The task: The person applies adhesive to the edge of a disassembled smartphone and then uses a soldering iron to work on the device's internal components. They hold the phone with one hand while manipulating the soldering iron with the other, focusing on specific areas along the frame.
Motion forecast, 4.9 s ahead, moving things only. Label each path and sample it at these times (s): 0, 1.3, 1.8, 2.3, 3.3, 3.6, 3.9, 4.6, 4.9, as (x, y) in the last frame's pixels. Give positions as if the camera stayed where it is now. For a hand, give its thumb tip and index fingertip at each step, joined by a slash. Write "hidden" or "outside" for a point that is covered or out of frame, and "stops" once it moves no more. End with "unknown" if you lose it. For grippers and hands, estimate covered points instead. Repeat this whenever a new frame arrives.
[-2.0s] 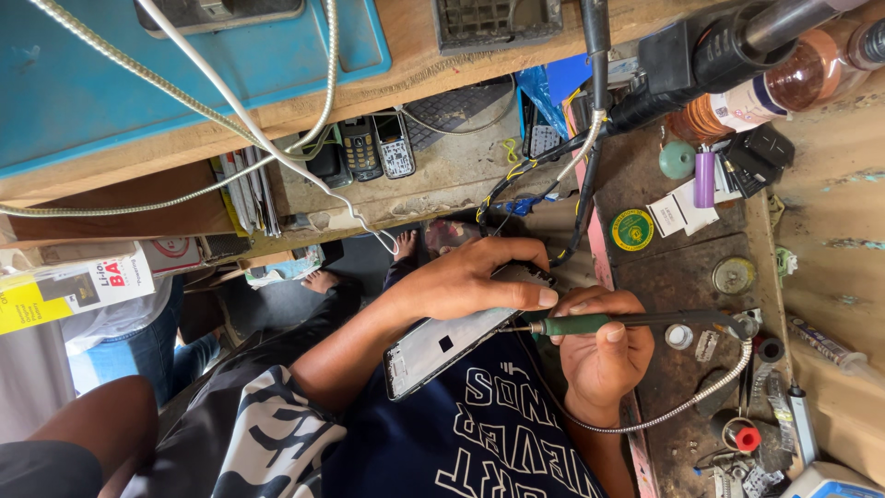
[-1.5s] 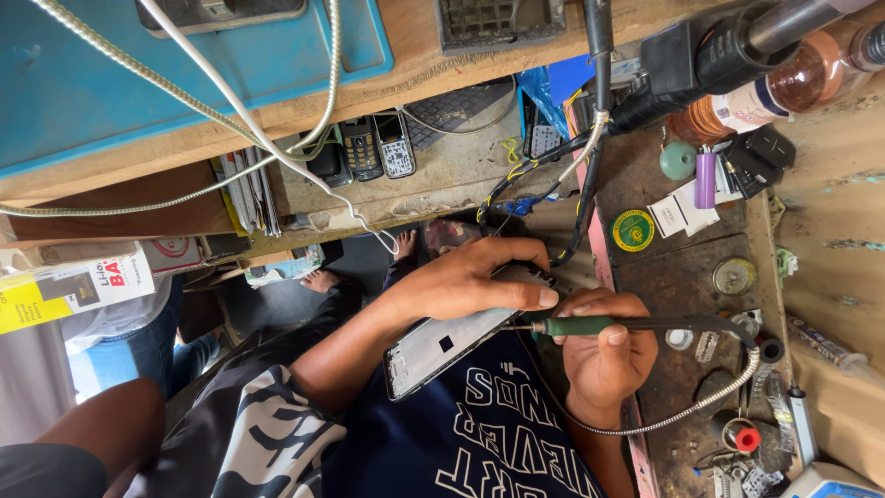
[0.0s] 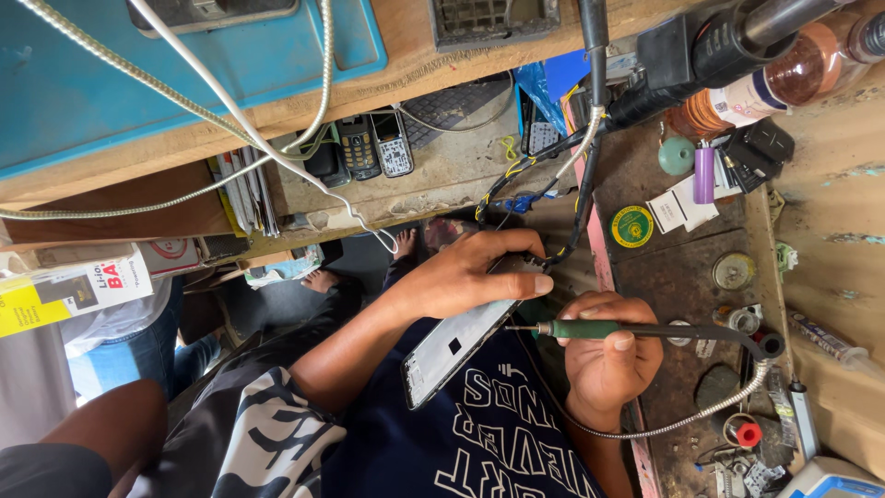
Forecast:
disassembled smartphone: (466, 332) (495, 288) (497, 290) (497, 288) (496, 288) (496, 288) (505, 285) (489, 323) (493, 322)
green-handled soldering iron: (615, 329) (572, 398) (569, 396) (568, 395) (566, 395) (571, 393) (573, 389) (564, 406) (564, 406)
left hand: (543, 287)/(537, 273) (514, 254)/(494, 218) (515, 253)/(489, 217) (511, 251)/(487, 218) (511, 249)/(486, 220) (510, 251)/(484, 221) (516, 260)/(482, 219) (500, 299)/(492, 264) (500, 302)/(496, 262)
right hand: (627, 336)/(595, 311) (557, 391)/(575, 375) (549, 391)/(568, 374) (547, 390)/(567, 375) (546, 391)/(567, 377) (555, 392)/(572, 370) (555, 381)/(575, 365) (546, 399)/(558, 383) (544, 395)/(557, 385)

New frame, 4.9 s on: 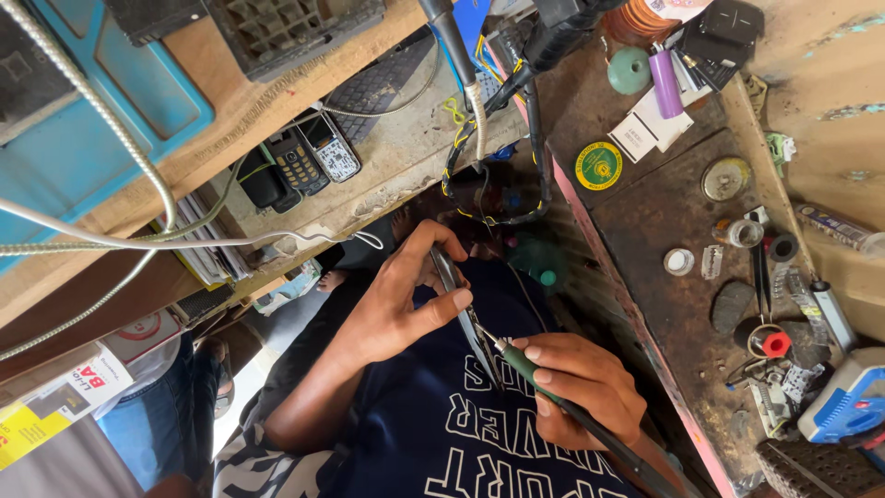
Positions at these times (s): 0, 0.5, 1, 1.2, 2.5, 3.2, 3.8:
left hand: (469, 298)/(456, 254) (460, 314)/(461, 238) (469, 303)/(464, 247) (468, 304)/(465, 248) (477, 298)/(474, 242) stops
right hand: (533, 384)/(545, 371) (537, 384)/(547, 369) (536, 382)/(547, 369) (536, 385)/(548, 369) (537, 388)/(549, 376) (538, 390)/(549, 375) (557, 384)/(562, 362)

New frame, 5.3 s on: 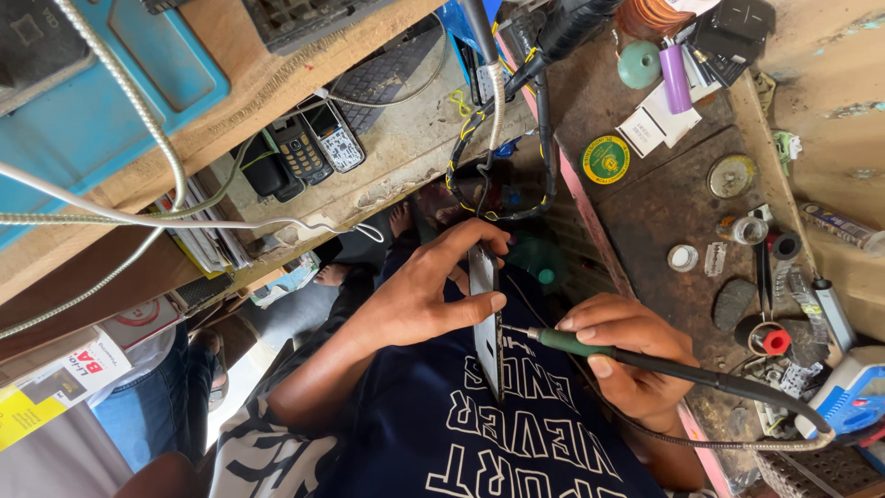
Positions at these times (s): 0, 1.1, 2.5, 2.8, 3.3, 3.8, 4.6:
green-handled soldering iron: (600, 349) (608, 324) (600, 303) (602, 302) (600, 300) stops
right hand: (595, 353)/(591, 332) (603, 319)/(597, 306) (606, 296)/(588, 289) (609, 293)/(592, 287) (605, 291)/(589, 285) (603, 288)/(584, 283) (601, 288)/(581, 283)

